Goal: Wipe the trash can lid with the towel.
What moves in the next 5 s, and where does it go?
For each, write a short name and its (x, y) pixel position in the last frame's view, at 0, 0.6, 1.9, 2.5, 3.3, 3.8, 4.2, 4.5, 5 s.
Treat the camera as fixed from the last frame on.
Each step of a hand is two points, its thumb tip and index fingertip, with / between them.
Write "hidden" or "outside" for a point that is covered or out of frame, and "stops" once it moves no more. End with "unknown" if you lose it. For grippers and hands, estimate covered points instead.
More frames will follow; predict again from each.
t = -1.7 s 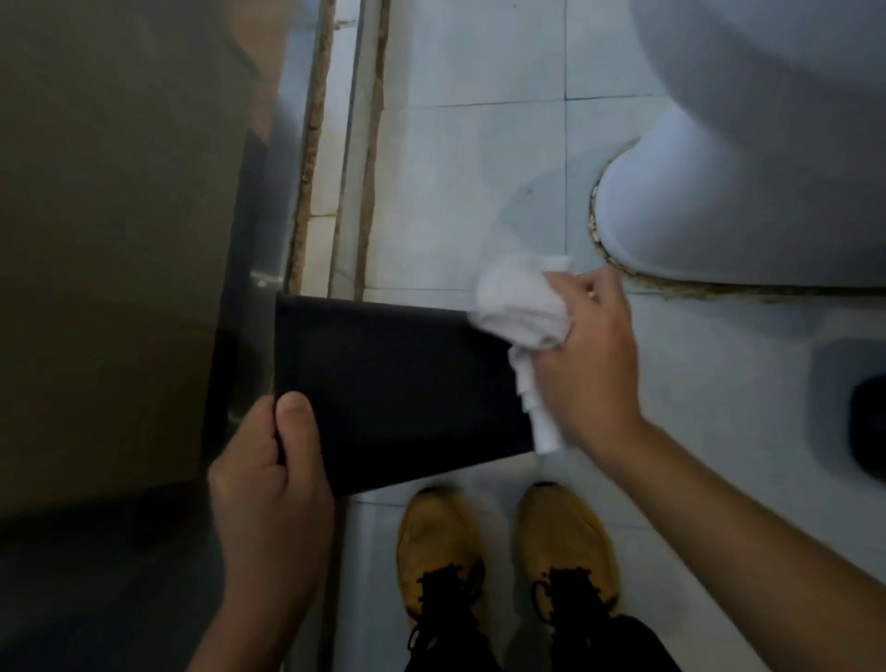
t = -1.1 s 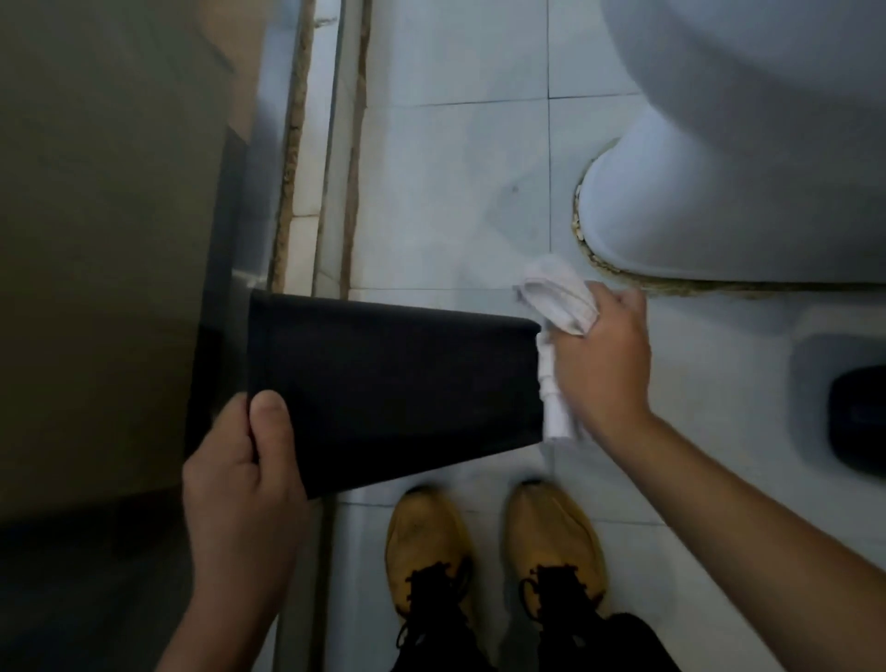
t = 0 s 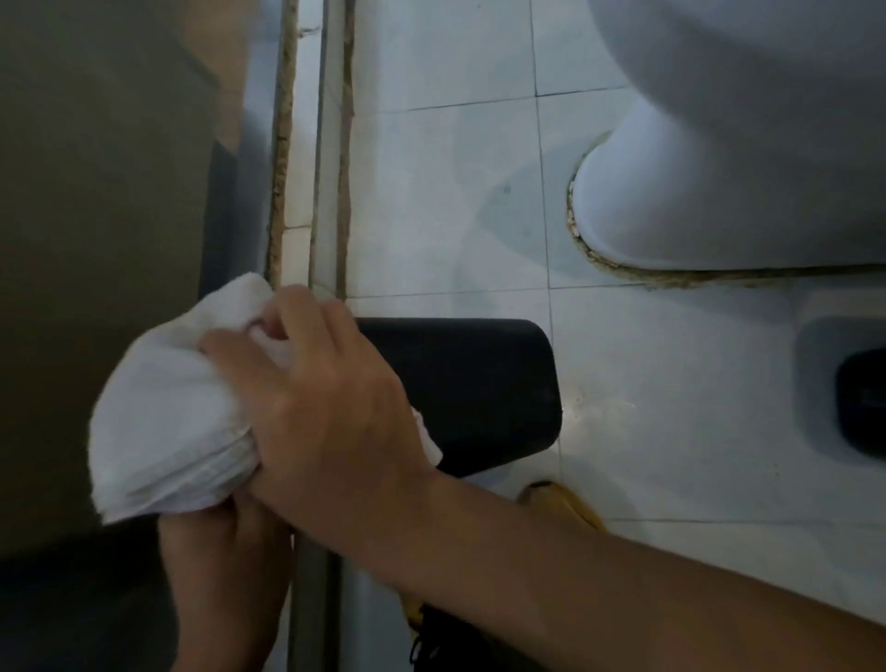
black plastic trash can: (436, 395) (386, 416) (379, 464) (494, 411) (505, 404) (373, 414) (385, 415) (392, 405) (390, 394)
white cleaning towel: (180, 409) (434, 332) (336, 380) (233, 458) (305, 403) (462, 323) (439, 328) (570, 295) (506, 299)
left hand: (269, 431)/(247, 393) (262, 415)/(287, 478) (299, 443)/(286, 425) (289, 525)/(301, 457) (291, 440)/(301, 431) (292, 393)/(302, 402) (291, 395)/(302, 409) (292, 384)/(303, 401) (291, 366)/(303, 374)
right hand: (206, 409)/(225, 335) (429, 315)/(440, 314) (347, 399)/(342, 311) (261, 471)/(241, 387) (323, 403)/(331, 323) (477, 333)/(484, 259) (439, 337)/(449, 292) (586, 291)/(581, 292) (509, 302)/(512, 277)

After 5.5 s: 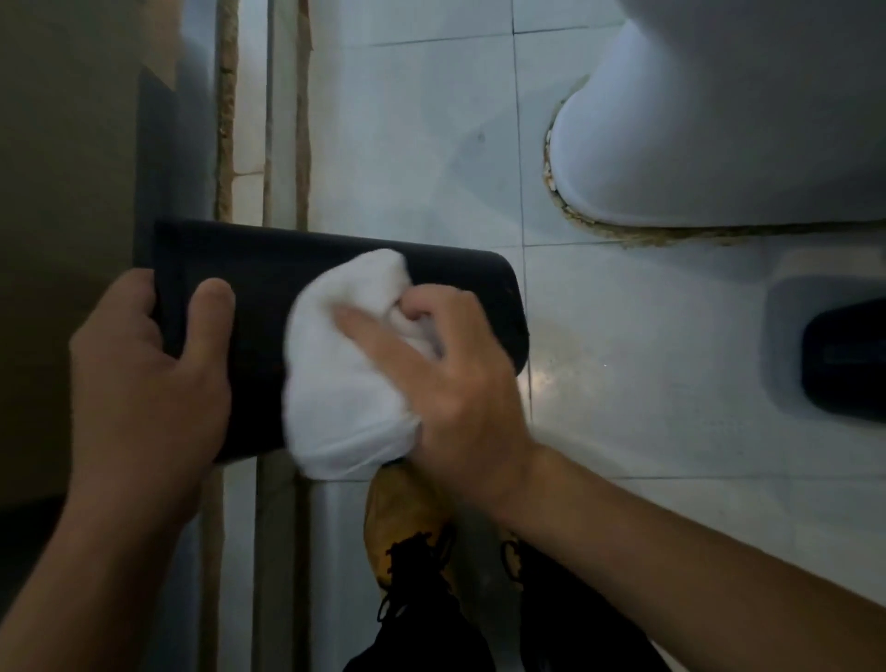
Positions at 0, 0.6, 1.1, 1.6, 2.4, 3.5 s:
black plastic trash can: (298, 312) (324, 325) (331, 328) (330, 287) (329, 287) (321, 292)
white cleaning towel: (349, 371) (403, 370) (449, 301) (566, 316) (498, 317) (403, 516)
left hand: (215, 262)/(217, 272) (222, 256)/(229, 260) (222, 271)/(232, 274) (200, 217)/(215, 204) (187, 225)/(231, 213) (183, 233)/(241, 240)
right hand: (353, 356)/(360, 291) (395, 374)/(393, 312) (462, 306)/(453, 234) (570, 316)/(588, 255) (496, 335)/(507, 262) (349, 545)/(358, 472)

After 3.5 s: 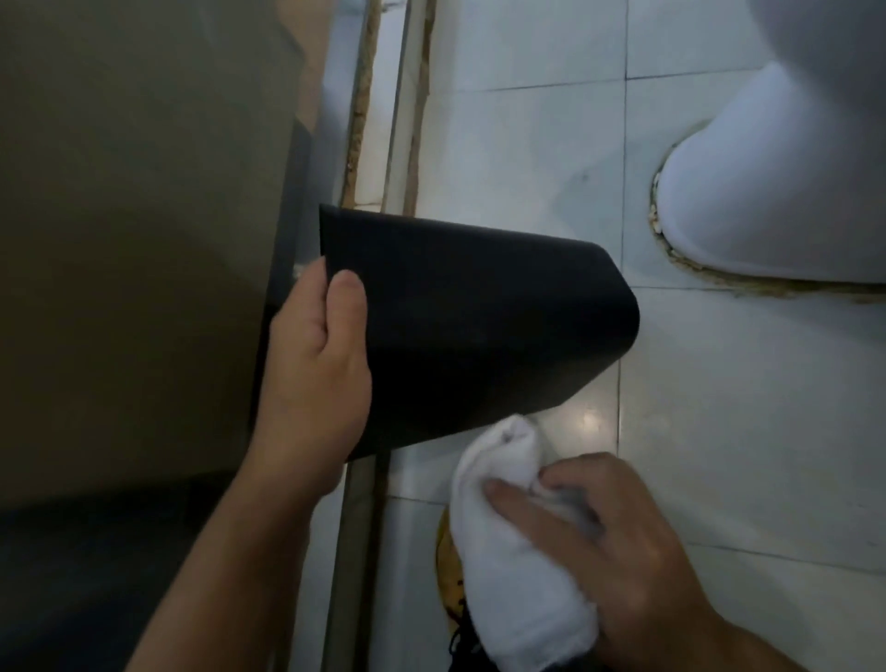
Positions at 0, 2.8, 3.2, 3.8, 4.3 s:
black plastic trash can: (457, 326) (472, 320) (450, 394) (484, 454) (451, 451)
white cleaning towel: (515, 554) hidden (484, 502) (665, 394) (548, 452)
left hand: (351, 266)/(392, 273) (346, 316)/(399, 302) (345, 383)/(390, 351) (428, 521)/(414, 450) (448, 544)/(437, 466)

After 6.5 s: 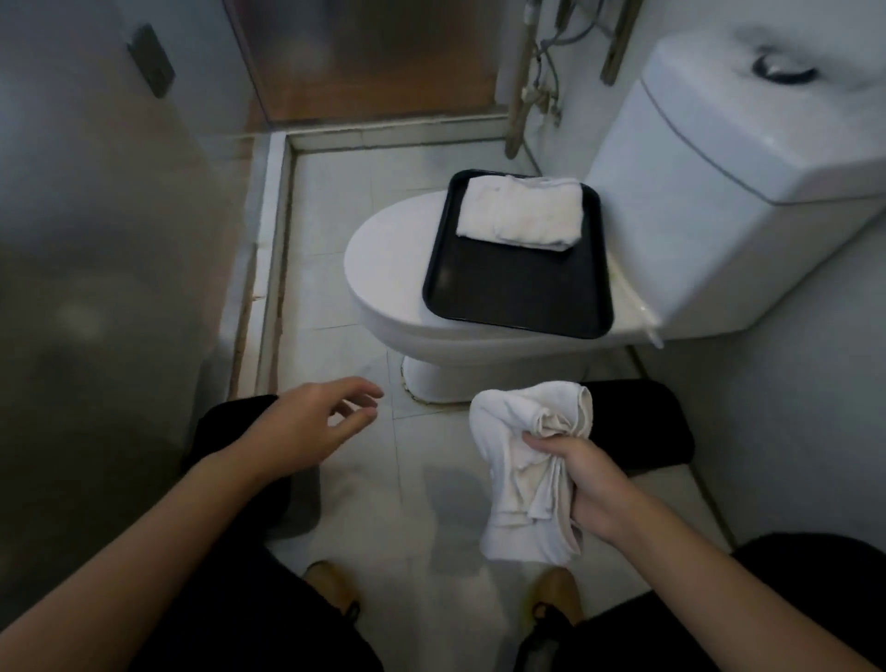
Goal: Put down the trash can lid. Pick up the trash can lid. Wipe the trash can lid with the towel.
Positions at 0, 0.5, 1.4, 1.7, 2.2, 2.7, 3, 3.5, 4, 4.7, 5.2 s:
black plastic trash can: (249, 450) (249, 450) (249, 450) (249, 450) (249, 450) (249, 450) (249, 450) (249, 450) (255, 430) (266, 371) (266, 371)
black trash can with smudges: (637, 423) (637, 423) (584, 467) (504, 480) (375, 488) (358, 460) (367, 459) (402, 477) (402, 477) (402, 477) (384, 459)
white cleaning towel: (530, 468) (723, 453) (718, 435) (637, 434) (488, 429) (458, 426) (444, 427) (438, 437) (439, 437) (460, 407) (475, 393)
left hand: (377, 416)/(386, 396) (624, 445)/(629, 426) (554, 451)/(544, 464) (460, 479)/(462, 496) (373, 514)/(380, 530) (396, 500)/(398, 501) (412, 500)/(402, 495) (313, 497)/(322, 506) (250, 476)/(253, 486) (400, 481)/(389, 475) (395, 509)/(396, 507)
right hand: (521, 443)/(512, 431) (724, 463)/(711, 458) (727, 435)/(701, 422) (645, 432)/(631, 431) (490, 426)/(475, 427) (454, 417)/(437, 416) (446, 420)/(418, 413) (441, 431)/(418, 429) (446, 433)/(417, 432) (457, 400)/(433, 390) (472, 387)/(455, 381)

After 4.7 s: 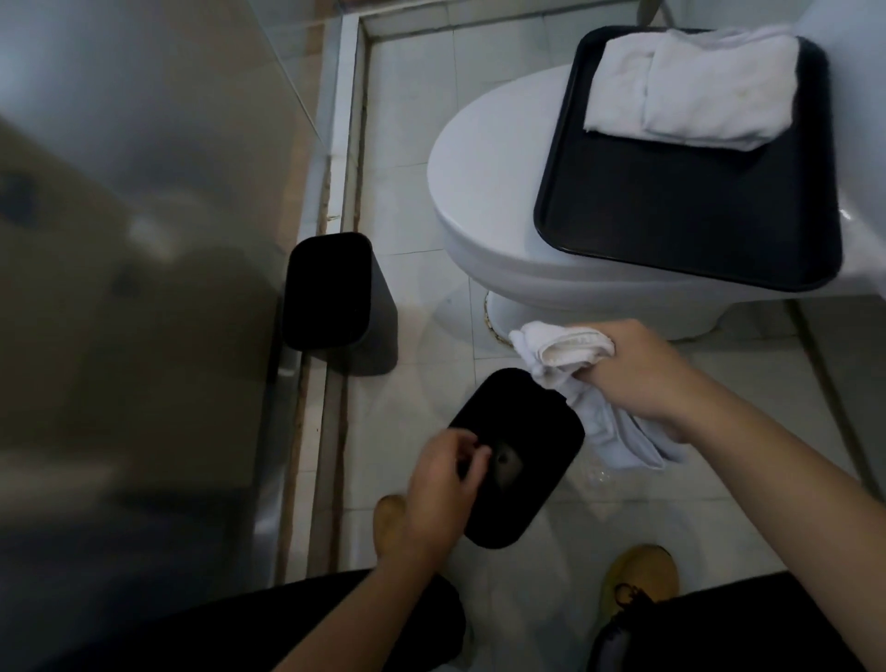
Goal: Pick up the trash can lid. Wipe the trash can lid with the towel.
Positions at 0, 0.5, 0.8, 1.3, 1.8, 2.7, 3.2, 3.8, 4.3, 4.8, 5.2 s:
black trash can with smudges: (515, 454) (471, 428) (420, 430) (341, 415) (328, 414) (299, 426) (297, 427) (311, 420) stops
white cleaning towel: (577, 377) (603, 361) (517, 373) (383, 404) (321, 442) (341, 399) (351, 399) (326, 467) (332, 468) (354, 462) (361, 444)
left hand: (487, 449)/(473, 438) (477, 473)/(478, 469) (399, 434)/(410, 440) (305, 439)/(319, 454) (299, 451)/(309, 460) (297, 445)/(303, 466) stops
right hand: (574, 367)/(541, 351) (598, 352)/(575, 344) (507, 366)/(483, 357) (391, 410)/(377, 376) (324, 449)/(322, 419) (346, 401)/(341, 373) (353, 402)/(355, 372) (332, 449)/(333, 433) (339, 441)/(338, 436) (360, 440)/(356, 433) (369, 429)/(368, 417)

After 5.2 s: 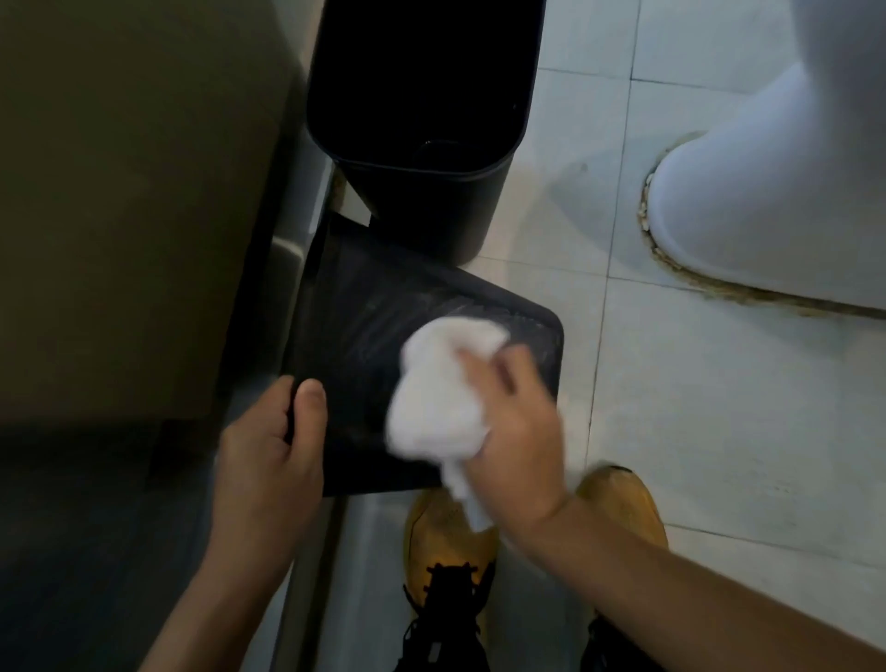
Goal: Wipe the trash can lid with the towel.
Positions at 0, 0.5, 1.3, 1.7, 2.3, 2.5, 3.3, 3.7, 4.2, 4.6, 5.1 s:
black trash can with smudges: (408, 358) (406, 360) (409, 370) (424, 343) (413, 364) (397, 326) (434, 348) (413, 367) (409, 362) (425, 365) (410, 365)
white cleaning towel: (440, 395) (443, 384) (418, 310) (376, 418) (548, 370) (517, 453) (360, 418) (454, 324) (455, 303) (364, 343) (459, 363)
left hand: (315, 381)/(318, 436) (311, 377)/(319, 430) (312, 382)/(313, 440) (321, 385)/(316, 429) (324, 373)/(327, 431) (321, 381)/(318, 439) (308, 390)/(318, 440) (314, 373)/(324, 434) (326, 379)/(327, 437) (312, 392)/(319, 444) (321, 378)/(339, 346)
right hand: (466, 371)/(457, 342) (466, 370)/(469, 332) (434, 309)/(439, 266) (404, 391)/(395, 356) (538, 374)/(525, 331) (509, 407)/(503, 386) (335, 478)/(356, 355) (431, 321)/(482, 253) (446, 249)/(491, 212) (352, 351)/(386, 272) (433, 352)/(491, 293)

